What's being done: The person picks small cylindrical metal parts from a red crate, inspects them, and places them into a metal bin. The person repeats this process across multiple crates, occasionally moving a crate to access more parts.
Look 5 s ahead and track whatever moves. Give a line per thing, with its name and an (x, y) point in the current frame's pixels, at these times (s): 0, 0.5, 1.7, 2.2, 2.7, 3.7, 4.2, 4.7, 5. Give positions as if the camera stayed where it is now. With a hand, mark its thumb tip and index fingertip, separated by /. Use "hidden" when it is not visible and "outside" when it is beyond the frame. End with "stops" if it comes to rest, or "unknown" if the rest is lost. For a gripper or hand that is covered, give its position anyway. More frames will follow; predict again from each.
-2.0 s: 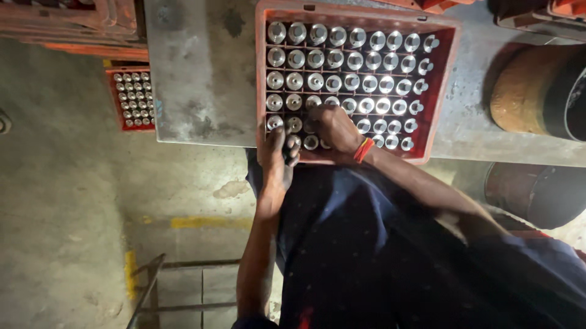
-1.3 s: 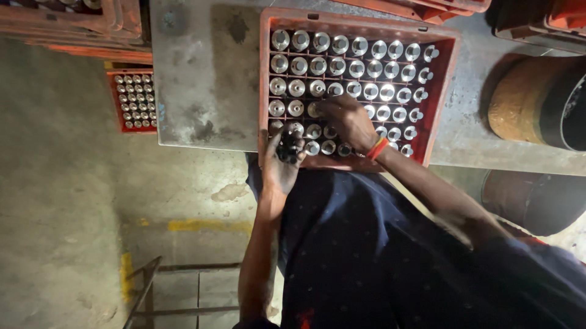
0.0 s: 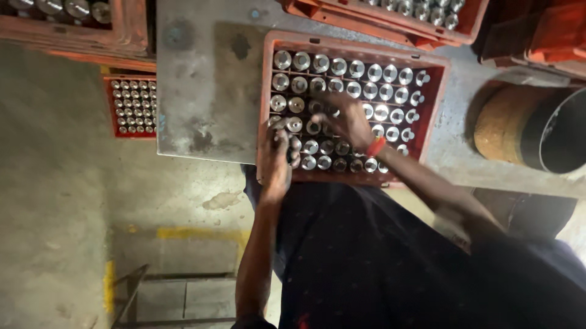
handful of small dark caps: (289, 149) (292, 161) (266, 185) (263, 188) (272, 172) (278, 162) (273, 158) (254, 158) (278, 154)
left hand: (285, 132)/(289, 126) (284, 140)/(293, 138) (253, 170)/(264, 171) (250, 176)/(259, 175) (261, 156)/(270, 152) (268, 143)/(277, 140) (272, 146)/(274, 132) (241, 141)/(253, 143) (265, 143)/(276, 134)
right hand: (311, 118)/(310, 105) (308, 109)/(292, 99) (292, 108)/(273, 107) (298, 100)/(282, 103) (297, 103)/(293, 91) (297, 135)/(296, 128) (282, 150)/(279, 128) (269, 167)/(268, 145) (282, 153)/(280, 139)

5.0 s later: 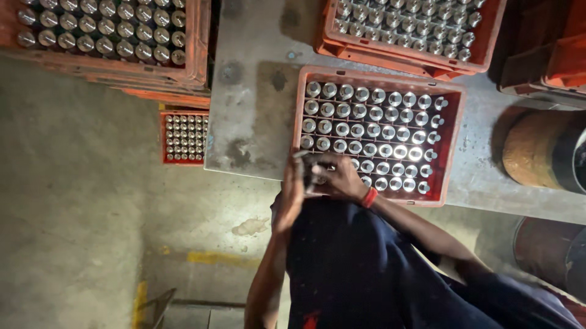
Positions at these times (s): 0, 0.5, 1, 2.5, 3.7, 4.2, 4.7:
beige cylindrical tapping tool: hidden hidden hidden hidden hidden (372, 157) (343, 167)
handful of small dark caps: (307, 174) (291, 179) (295, 187) hidden hidden hidden hidden
left hand: (295, 163)/(305, 156) (282, 165)/(289, 168) (287, 168)/(296, 169) (282, 166)/(269, 158) (239, 156)/(228, 156) (274, 153)/(252, 151) (279, 154)/(283, 154)
right hand: (311, 172)/(309, 160) (310, 187)/(317, 163) (316, 178)/(315, 167) (393, 177)/(395, 153) unknown

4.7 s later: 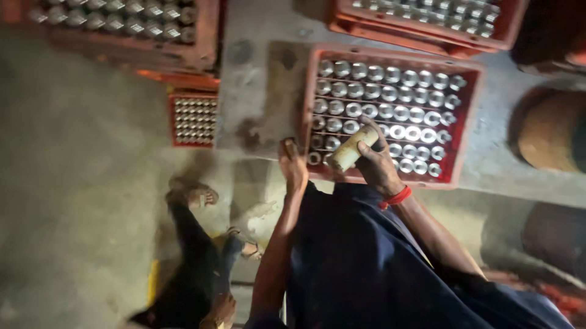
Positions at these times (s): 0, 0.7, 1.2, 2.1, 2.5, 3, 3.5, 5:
beige cylindrical tapping tool: (353, 149) (432, 164) (434, 179) (458, 133) (432, 108) (433, 93) (440, 79) (413, 110)
left hand: (288, 136)/(293, 136) (268, 129)/(255, 130) (263, 130)/(252, 131) (263, 131)/(252, 134) (267, 134)/(255, 134) (269, 132)/(261, 133) (270, 133)/(262, 133) (276, 132)/(269, 134)
right hand: (361, 145)/(363, 119) (421, 171)/(451, 147) (422, 182)/(431, 165) (442, 139)/(462, 127) (422, 124)/(427, 109) (423, 103)/(436, 87) (429, 86)/(446, 70) (402, 117)/(416, 98)

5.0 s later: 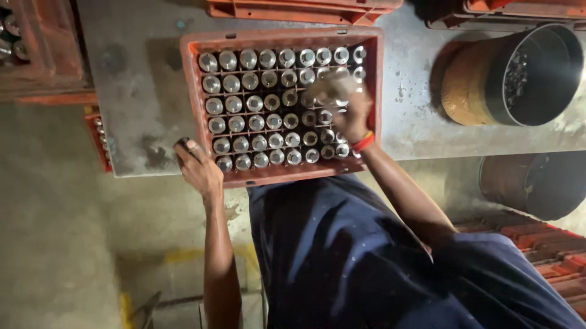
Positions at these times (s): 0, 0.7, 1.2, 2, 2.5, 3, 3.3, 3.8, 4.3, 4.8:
beige cylindrical tapping tool: (328, 90) (344, 105) (340, 128) (334, 153) (310, 124) (300, 126) (318, 106) (315, 84) (314, 52) (309, 38)
left hand: (189, 141)/(188, 143) (189, 137)/(186, 140) (189, 136)/(182, 139) (190, 138)/(188, 137) (197, 135)/(194, 134) (199, 136)/(194, 134) (197, 137)/(195, 134) (198, 138)/(198, 137) stops
right hand: (320, 100)/(327, 77) (336, 113)/(348, 95) (334, 139)/(346, 122) (324, 168)/(328, 155) (304, 137)/(311, 119) (297, 141)/(300, 123) (312, 115)/(317, 97) (305, 93)/(310, 71) (308, 60)/(318, 34) (308, 50)/(316, 24)

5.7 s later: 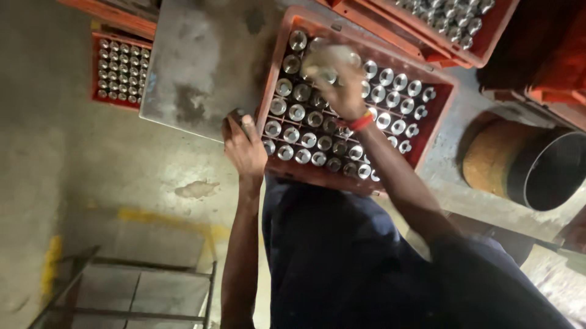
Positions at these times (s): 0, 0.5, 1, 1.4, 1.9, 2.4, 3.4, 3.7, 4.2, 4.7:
beige cylindrical tapping tool: (326, 62) (328, 84) (333, 103) (335, 112) (323, 137) (325, 157) (314, 107) (323, 91) (331, 71) (322, 49)
right hand: (314, 65)/(324, 45) (317, 94)/(327, 77) (319, 113)/(327, 99) (328, 120)/(340, 99) (316, 146)/(320, 134) (319, 170)/(321, 156) (300, 124)/(301, 113) (311, 103)/(323, 85) (319, 81)/(326, 63) (316, 57)/(327, 32)

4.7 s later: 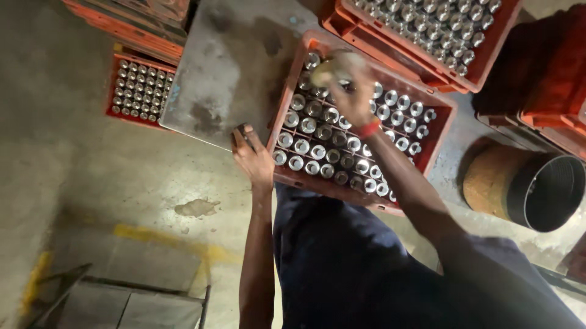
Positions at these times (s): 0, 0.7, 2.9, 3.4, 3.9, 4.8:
beige cylindrical tapping tool: (331, 71) (357, 49) (488, 154) (487, 172) hidden hidden
right hand: (325, 78)/(336, 56) (346, 53)/(362, 33) (491, 146)/(511, 141) (375, 140)/(382, 132) (322, 106)/(327, 93) (340, 87)/(342, 78)

